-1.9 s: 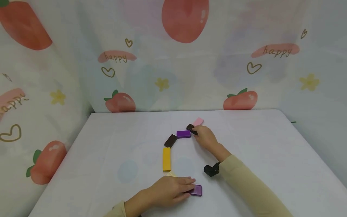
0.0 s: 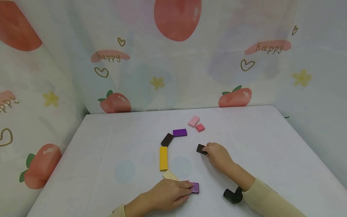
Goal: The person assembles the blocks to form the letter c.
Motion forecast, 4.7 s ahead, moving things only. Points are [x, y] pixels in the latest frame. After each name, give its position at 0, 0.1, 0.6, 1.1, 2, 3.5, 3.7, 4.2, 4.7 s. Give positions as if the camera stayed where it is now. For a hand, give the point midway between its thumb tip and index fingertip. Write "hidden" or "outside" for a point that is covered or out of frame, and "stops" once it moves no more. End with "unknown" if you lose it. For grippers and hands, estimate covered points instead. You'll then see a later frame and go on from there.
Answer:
dark brown rectangular block: [203, 150] [204, 153] [206, 160] [208, 169] [208, 179] [207, 184] stops
right hand: [211, 153] [212, 155] [214, 163] [217, 171] [217, 183] [216, 187] stops

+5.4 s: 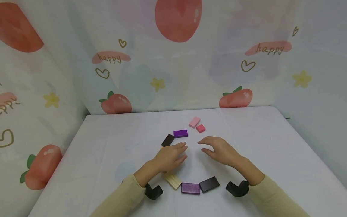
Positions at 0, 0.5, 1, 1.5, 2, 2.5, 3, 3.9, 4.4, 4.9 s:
light pink rectangular block: [194, 122] [194, 122] [193, 122] [195, 121] [210, 122] [213, 127] [212, 133] [199, 137] [195, 136] [194, 134]
left hand: [193, 151] [190, 139] stops
right hand: [206, 147] [203, 128] [199, 124] [203, 126] [217, 125] [220, 129] [218, 135] [205, 140] [200, 138] [198, 136]

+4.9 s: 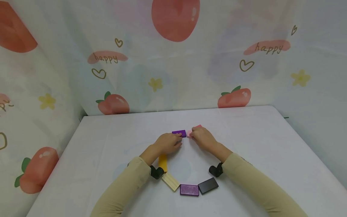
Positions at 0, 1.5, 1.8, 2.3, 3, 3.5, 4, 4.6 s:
small coral pink square block: [198, 127] [198, 127] [198, 127] [198, 127] [198, 127] [199, 128] [198, 129] [208, 130]
right hand: [196, 137] [197, 136] [196, 136] [197, 136] [208, 129] [208, 130] [205, 129] [213, 132]

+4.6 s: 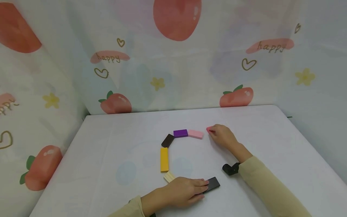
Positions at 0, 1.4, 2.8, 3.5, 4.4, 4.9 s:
small coral pink square block: [210, 130] [218, 144] [218, 160] [219, 168] [219, 173] [219, 173]
right hand: [215, 131] [222, 147] [224, 164] [226, 173] [225, 179] [224, 180]

